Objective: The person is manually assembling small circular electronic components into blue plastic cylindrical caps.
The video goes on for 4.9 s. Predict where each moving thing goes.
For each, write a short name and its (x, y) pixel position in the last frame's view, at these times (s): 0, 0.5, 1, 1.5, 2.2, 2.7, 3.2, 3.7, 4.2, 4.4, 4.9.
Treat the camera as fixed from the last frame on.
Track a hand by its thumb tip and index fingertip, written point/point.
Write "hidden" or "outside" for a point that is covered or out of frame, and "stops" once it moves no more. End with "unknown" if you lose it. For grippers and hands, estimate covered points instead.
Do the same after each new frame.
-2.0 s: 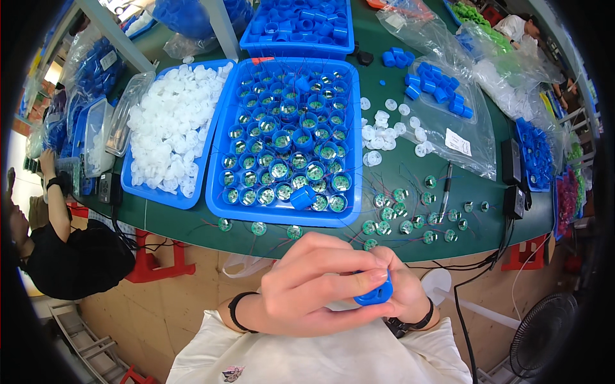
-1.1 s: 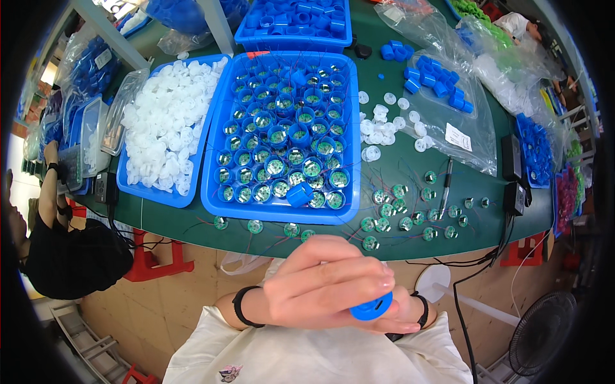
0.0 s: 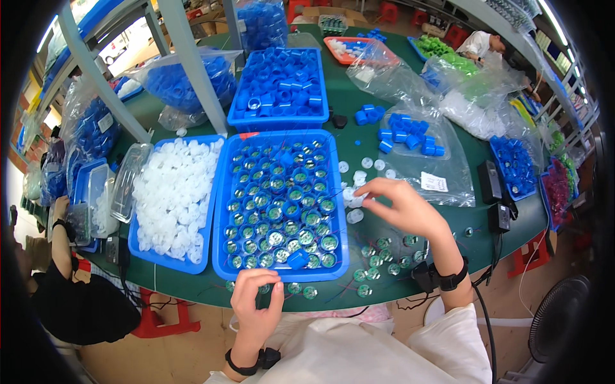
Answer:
blue plastic cap: (385, 146) (388, 148) (358, 287) (321, 323) (334, 333) hidden hidden hidden hidden hidden (245, 325)
round wired circuit board: (364, 290) (364, 290) (364, 289) (364, 289) (382, 300) (403, 299) (392, 307) (384, 316) (374, 320) (371, 318) (349, 309)
left hand: (279, 282)/(274, 279) (318, 298)/(318, 293) (352, 310)/(347, 277) (326, 329)/(323, 308) (339, 341)/(342, 317) (237, 320)/(232, 325) (215, 272)/(222, 275) (215, 257)/(215, 257) (217, 268)/(219, 266) (213, 270)/(215, 268) (249, 332)/(252, 324)
right hand: (370, 204)/(362, 194) (389, 159)/(385, 142) (372, 289)/(366, 269) (381, 302)/(372, 291) (379, 311)/(384, 297) (399, 312)/(402, 294) (386, 323)/(393, 301) (379, 334)/(386, 314) (367, 333)/(379, 316) (364, 331)/(374, 314) (347, 320)/(347, 303)

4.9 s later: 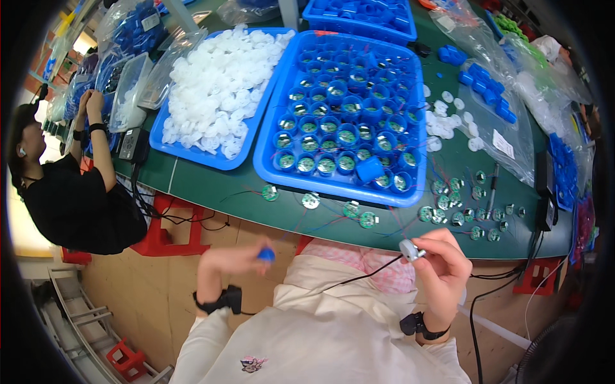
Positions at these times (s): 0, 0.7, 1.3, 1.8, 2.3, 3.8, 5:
blue plastic cap: (266, 254) (425, 286) (416, 280) (420, 279) (415, 297) (415, 310) (383, 178)
round wired circuit board: (410, 251) (458, 275) (441, 273) (434, 274) hidden hidden hidden
left hand: (267, 264)/(273, 255) (411, 308)/(428, 262) (407, 298)/(416, 269) (415, 293)/(425, 264) (422, 293)/(442, 280) (426, 302)/(440, 283) (354, 235)/(359, 229)
right hand: (406, 264)/(413, 241) (443, 290)/(475, 274) (431, 291)/(456, 272) (428, 287)/(441, 267) (428, 286)/(422, 274) (425, 291)/(390, 294) (385, 200)/(394, 190)

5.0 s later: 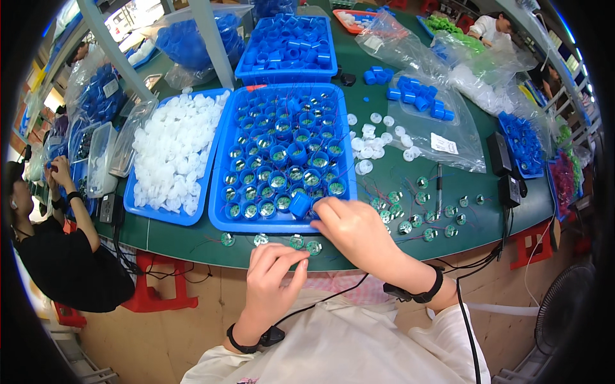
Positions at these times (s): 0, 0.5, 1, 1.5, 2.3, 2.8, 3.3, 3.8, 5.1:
blue plastic cap: (394, 94) (394, 94) (394, 94) (397, 90) (332, 274) (330, 267) (329, 280) (350, 275) (357, 300)
round wired circuit board: (368, 231) (368, 231) (368, 231) (368, 231) (368, 231) (363, 238) (369, 245) (371, 270) hidden
left hand: (301, 262)/(303, 256) (326, 270)/(329, 257) (316, 266)/(326, 249) (321, 267)/(327, 253) (339, 284)/(333, 261) (332, 274)/(329, 250) (320, 292)/(324, 258) (351, 290)/(349, 258) (371, 283)/(368, 277)
right hand: (322, 227)/(327, 217) (418, 123)/(415, 118) (402, 112)/(399, 106) (396, 102)/(394, 85) (392, 234)/(383, 227) (371, 247)/(374, 238) (380, 255)/(380, 247) (379, 281)/(385, 267) (374, 279)/(353, 286)

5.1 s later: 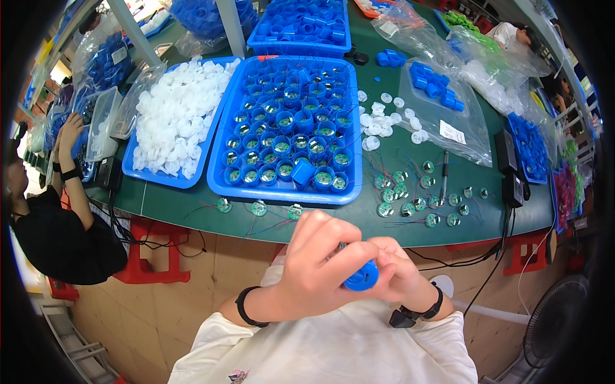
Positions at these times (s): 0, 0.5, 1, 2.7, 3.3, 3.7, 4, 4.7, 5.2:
blue plastic cap: (359, 275) (365, 295) (369, 309) (350, 311) (348, 304) (355, 305) (353, 316) (350, 211) (296, 146)
left hand: (374, 260)/(372, 250) (386, 288)/(381, 272) (396, 308)/(389, 288) (374, 295)/(364, 278) (362, 282)/(359, 273) (373, 287)/(356, 282) (372, 291)/(351, 291) (335, 282)/(322, 242) (267, 243)/(264, 234)
right hand: (377, 256)/(354, 262) (366, 283)/(354, 279) (353, 296)/(355, 291) (353, 298)/(331, 298) (348, 293)/(320, 287) (344, 305)/(313, 296) (351, 305)/(327, 312) (364, 221)/(360, 198) (303, 150)/(304, 145)

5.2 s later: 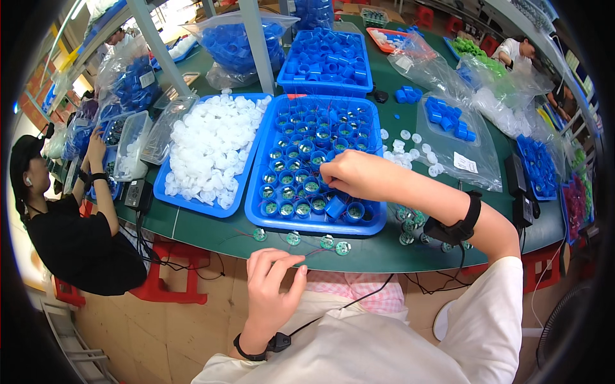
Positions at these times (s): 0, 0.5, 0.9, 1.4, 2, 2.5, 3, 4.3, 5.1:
round wired circuit board: (327, 243) (327, 243) (327, 243) (328, 245) (371, 209) (410, 148) (416, 150) (447, 223) (513, 245)
left hand: (301, 269)/(300, 261) (318, 255)/(314, 243) (325, 252)/(319, 242) (325, 254)/(318, 249) (335, 255)/(326, 238) (351, 280)/(349, 264) (361, 276)/(362, 261) (374, 255)/(376, 248) (447, 158)/(435, 143)
right hand: (333, 185)/(333, 181) (403, 166)/(397, 161) (432, 197)/(433, 194) (365, 264)/(366, 259) (382, 213)/(374, 217) (413, 144)/(413, 148) (423, 143)/(422, 146) (449, 238)/(450, 227) (507, 257)/(513, 249)

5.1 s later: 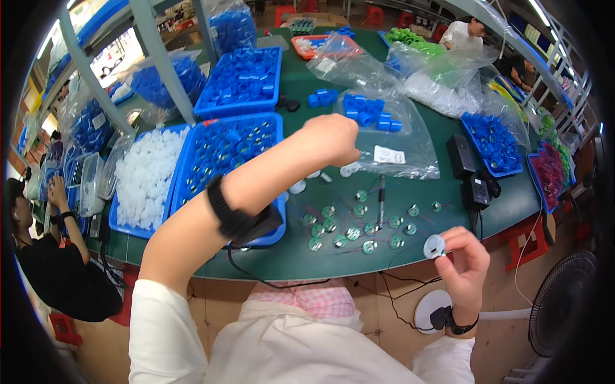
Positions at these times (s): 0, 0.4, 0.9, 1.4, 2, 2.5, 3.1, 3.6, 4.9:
round wired circuit board: (434, 247) (444, 233) (448, 230) (434, 234) (440, 223) (441, 231) (442, 243) (388, 199) (307, 169)
large bunch of blue caps: (369, 112) (371, 115) (362, 122) (357, 148) (352, 144) stops
small bunch of blue caps: (323, 98) (323, 98) (323, 98) (323, 98) (322, 100) (339, 92) (345, 125) stops
blue plastic cap: hidden hidden hidden hidden hidden hidden hidden (332, 168) (291, 183)
left hand: (353, 157)/(340, 144) (395, 136)/(381, 104) (380, 148)/(377, 131) (347, 172)/(363, 153) (330, 112)/(330, 102) (348, 99)/(342, 90) (404, 155)/(400, 142) (342, 166)/(351, 154) (300, 202)/(290, 164)
right hand: (433, 259)/(440, 250) (445, 245)/(452, 237) (448, 241)/(455, 233) (437, 244)/(443, 236) (443, 234)/(447, 228) (443, 242)/(449, 234) (444, 256)/(448, 249) (394, 208)/(395, 204) (313, 178)/(311, 165)

